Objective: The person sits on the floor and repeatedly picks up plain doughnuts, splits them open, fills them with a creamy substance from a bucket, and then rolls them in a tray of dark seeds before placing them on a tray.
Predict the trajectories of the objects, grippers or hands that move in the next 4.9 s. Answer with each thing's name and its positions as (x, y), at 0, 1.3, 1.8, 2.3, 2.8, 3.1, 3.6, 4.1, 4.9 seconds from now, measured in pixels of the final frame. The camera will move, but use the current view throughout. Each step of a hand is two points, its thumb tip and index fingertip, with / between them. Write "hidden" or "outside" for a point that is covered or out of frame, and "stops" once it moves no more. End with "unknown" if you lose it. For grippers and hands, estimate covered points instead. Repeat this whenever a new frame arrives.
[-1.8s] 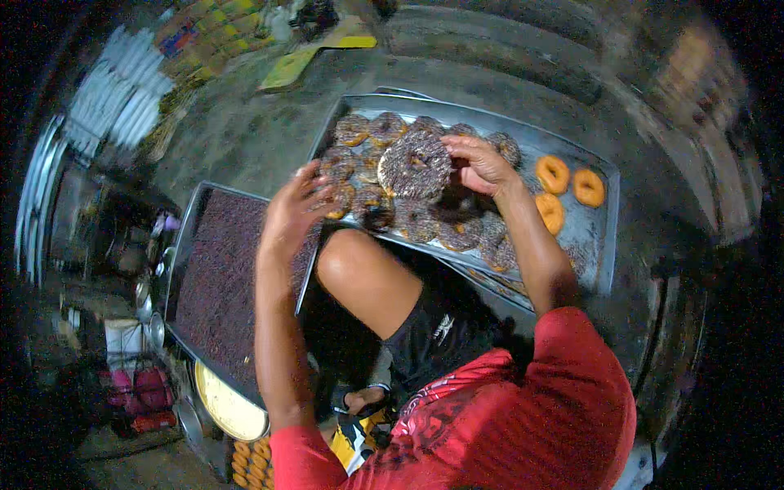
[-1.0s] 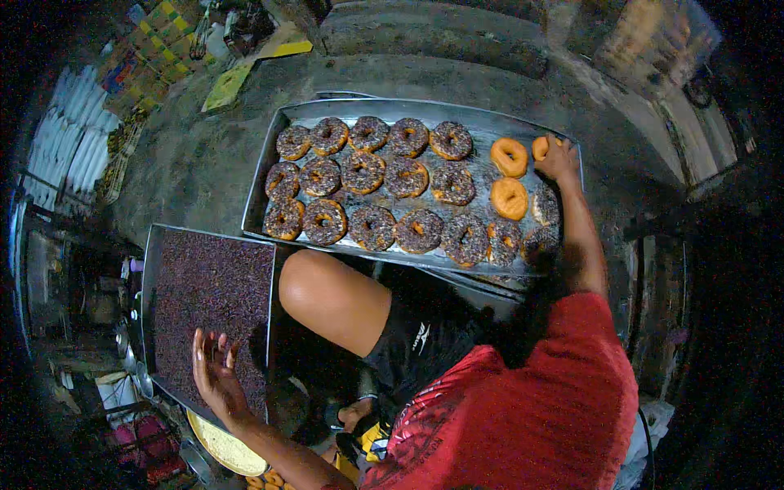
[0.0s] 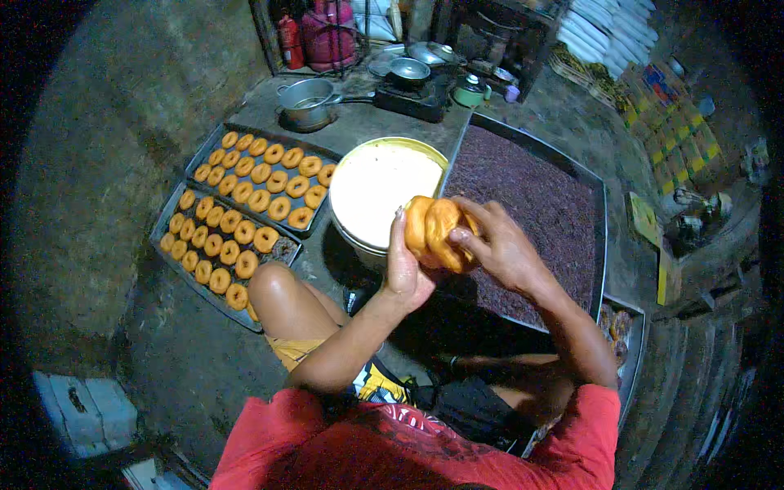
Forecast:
ring doughnut: (451, 233) (449, 177) (471, 187) (525, 200) (643, 363) outside outside stops
ring doughnut: (420, 228) (411, 180) (454, 183) (503, 195) (498, 189) (533, 178) (635, 342) (572, 465) hidden
ring doughnut: (548, 482) (548, 482) (548, 482) (548, 482) (548, 482) (548, 482) (548, 482) (548, 482) (658, 315)
left hand: (397, 210)/(441, 204) (394, 170)/(412, 160) (455, 201)/(458, 172) (501, 211)/(503, 185) (473, 190)/(474, 184) (498, 151)/(499, 144) (637, 321)/(635, 328) (636, 302)/(636, 289) (292, 248)/(283, 248)
right hand: (452, 238)/(461, 205) (456, 199)/(468, 155) (487, 193)/(489, 169) (533, 200)/(538, 201) (637, 373)/(635, 367) outside (632, 396)/(634, 380) (578, 474)/(580, 470) (666, 337)/(661, 334)

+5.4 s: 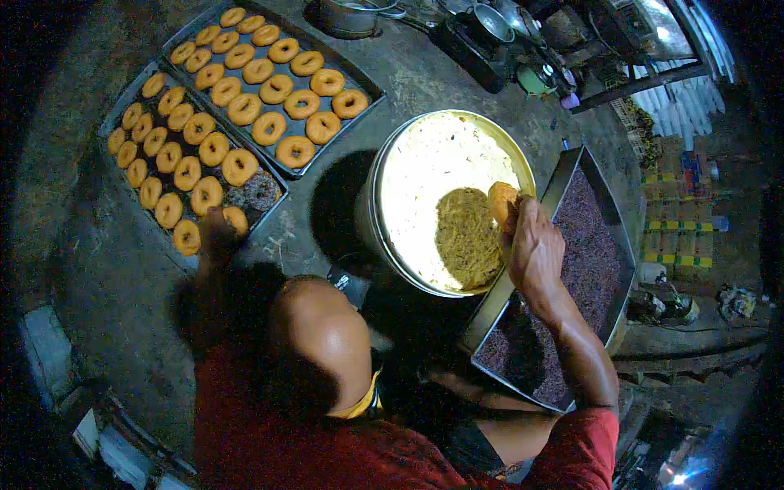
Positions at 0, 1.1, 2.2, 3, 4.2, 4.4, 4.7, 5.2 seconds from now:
ring doughnut: (503, 206) (618, 258) (639, 367) (610, 356) (619, 303) (598, 322) (628, 338) outside
ring doughnut: (233, 222) (357, 108) (566, 194) (599, 347) (600, 355) (606, 342) (588, 331) (582, 333)
left hand: (234, 207)/(224, 208) (311, 93)/(364, 76) (528, 182)/(534, 134) (586, 310)/(582, 280) (557, 343)/(597, 306) (566, 329)/(592, 301) (565, 315)/(570, 310) (557, 307)/(565, 306)
right hand: (515, 225)/(526, 199) (630, 270)/(620, 220) (624, 368)/(647, 329) (594, 369)/(627, 340) (608, 302)/(615, 295) (580, 310)/(582, 308) (614, 335)/(610, 333) outside/(481, 488)

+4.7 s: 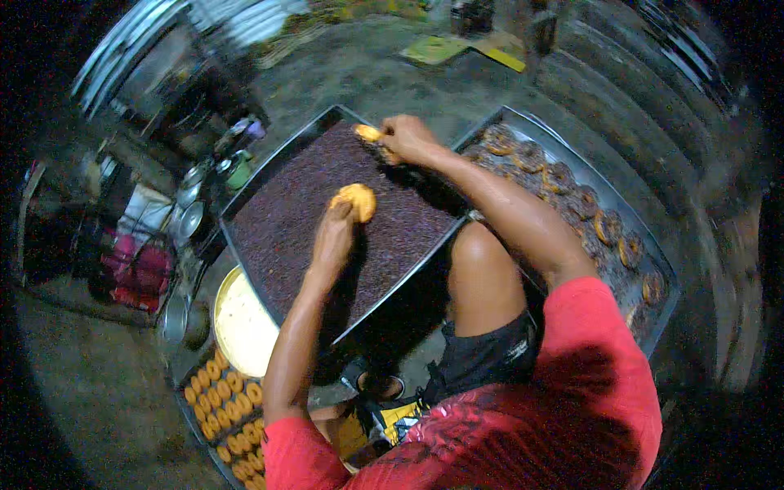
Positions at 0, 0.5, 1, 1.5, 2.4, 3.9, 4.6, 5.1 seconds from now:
ring doughnut: (368, 134) (625, 279) hidden hidden hidden hidden hidden hidden
ring doughnut: (354, 202) (336, 214) (263, 208) (285, 431) (323, 420) hidden hidden (498, 125)
metal baking tray of doughnuts: (257, 459) (257, 459) (257, 459) (257, 459) (257, 459) outside (190, 392) (544, 202)
left hand: (351, 220)/(353, 209) (339, 234)/(345, 219) (226, 241)/(236, 230) (283, 444)/(281, 439) (329, 420)/(324, 422) outside outside (474, 221)/(481, 208)
right hand: (381, 142)/(388, 140) (636, 263)/(629, 270) (608, 186)/(608, 180) (360, 127)/(357, 120) (294, 205)/(291, 187) (284, 286)/(263, 291) (190, 256)/(183, 280) (679, 304)/(689, 279)

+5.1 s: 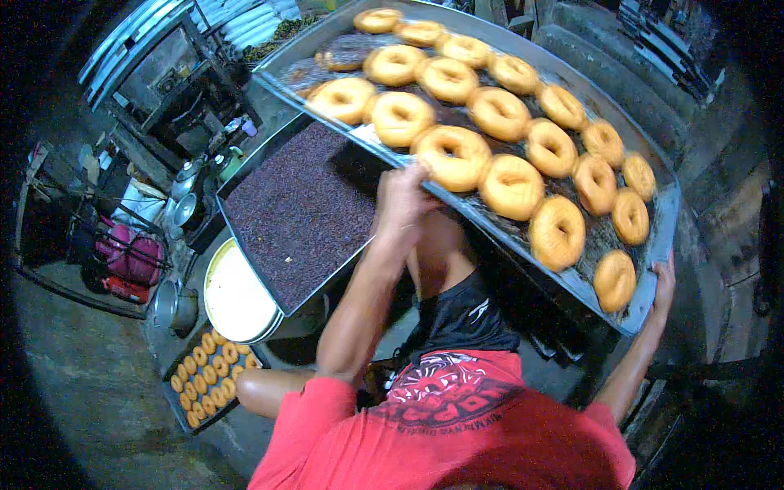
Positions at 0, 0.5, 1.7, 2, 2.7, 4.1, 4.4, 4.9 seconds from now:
metal baking tray of doughnuts: (490, 147) (551, 200) (510, 157) stops
ring doughnut: (379, 20) (379, 20) (490, 86) (501, 97) (254, 212) (198, 221) (191, 259) (197, 239)
ring doughnut: (420, 33) (420, 33) (420, 33) (474, 75) (280, 243) (252, 288) (209, 266) (223, 260)
left hand: (428, 164)/(437, 159) (496, 174)/(499, 174) (305, 251)/(307, 237) (290, 248)/(294, 237) (282, 226)/(302, 194) (264, 271)/(261, 274) (200, 272)/(208, 255) (212, 258)/(220, 243)
right hand: (655, 265)/(663, 241) (644, 310)/(657, 294) (500, 93)/(513, 96) (514, 106)/(522, 111) (320, 183)/(306, 164) (212, 203)/(206, 191) (225, 263)/(207, 244) (230, 247)/(213, 228)

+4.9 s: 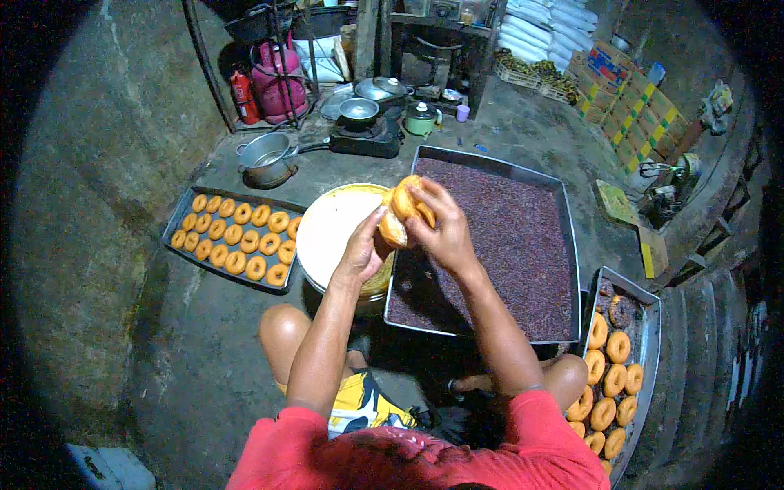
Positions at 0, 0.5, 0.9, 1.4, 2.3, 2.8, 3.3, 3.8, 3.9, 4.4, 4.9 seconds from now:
ring doughnut: (413, 201) (443, 195) (404, 213) (423, 208) (637, 279) (635, 309) stops
ring doughnut: (392, 224) (370, 248) (373, 211) (395, 219) (445, 204) (582, 245) (636, 321) (631, 327) (639, 341) stops
ring doughnut: (597, 331) (597, 331) (597, 331) (597, 331) (597, 331) (597, 331) (597, 331) (619, 298) (621, 287) (548, 213) (312, 180)
ring doughnut: (617, 347) (617, 347) (617, 347) (617, 347) (617, 347) (617, 347) (617, 347) (617, 347) (618, 341) (573, 218) (349, 178)
left hand: (379, 205)/(394, 198) (376, 239)/(373, 232) (356, 205)/(372, 196) (395, 224)/(387, 201) (429, 217)/(430, 208) (560, 225)/(562, 227) (619, 305)/(616, 310) (612, 307)/(610, 301) (621, 284)/(619, 284) (532, 196)/(550, 197) (305, 172)/(299, 159)
right hand: (409, 221)/(412, 189) (451, 196)/(451, 171) (398, 229)/(403, 196) (432, 206)/(431, 190) (643, 280)/(638, 281) (642, 310)/(641, 312) (645, 332)/(642, 324) (634, 329)/(637, 328) (614, 346)/(621, 342) (563, 223)/(574, 198) (344, 183)/(348, 160)

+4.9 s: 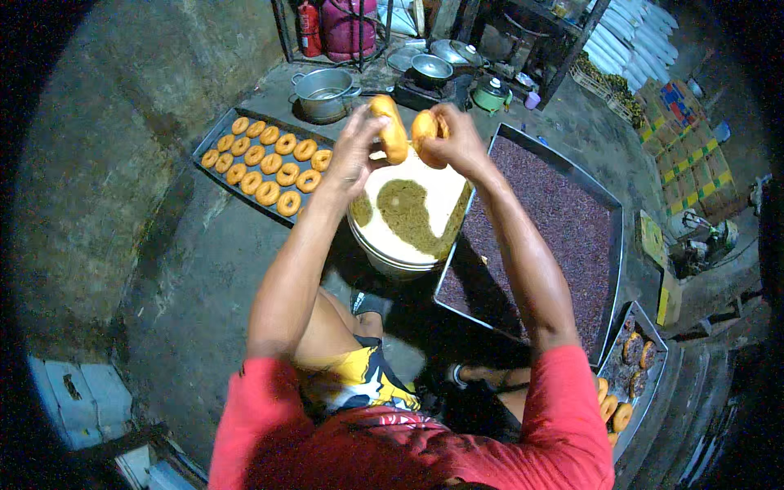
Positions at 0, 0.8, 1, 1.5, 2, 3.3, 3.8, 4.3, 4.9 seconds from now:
ring doughnut: (388, 129) (426, 176) (447, 157) (504, 184) (510, 190) (584, 234) (626, 336) (611, 372) hidden
ring doughnut: (429, 137) (507, 168) (485, 174) (550, 199) (541, 205) (621, 365) (621, 365) (621, 365) hidden
ring doughnut: (623, 418) (623, 418) (623, 418) (623, 418) (623, 418) (623, 418) (623, 418) (626, 409) (663, 366)
ring doughnut: (610, 410) (610, 410) (610, 410) (610, 410) (610, 410) (610, 410) (610, 410) (610, 410) (642, 352)
left hand: (385, 117)/(376, 102) (435, 171)/(425, 162) (446, 146)/(458, 143) (506, 168)/(510, 171) (526, 199)/(515, 170) (592, 229)/(593, 232) (636, 307)/(627, 313) (586, 276)/(585, 272) (603, 295)/(600, 298)
right hand: (420, 141)/(428, 118) (502, 167)/(511, 143) (480, 181)/(495, 148) (528, 207)/(540, 178) (539, 197)/(542, 177) (618, 361)/(615, 362) (639, 354)/(638, 345) (610, 404)/(625, 408) (625, 363)/(659, 346)

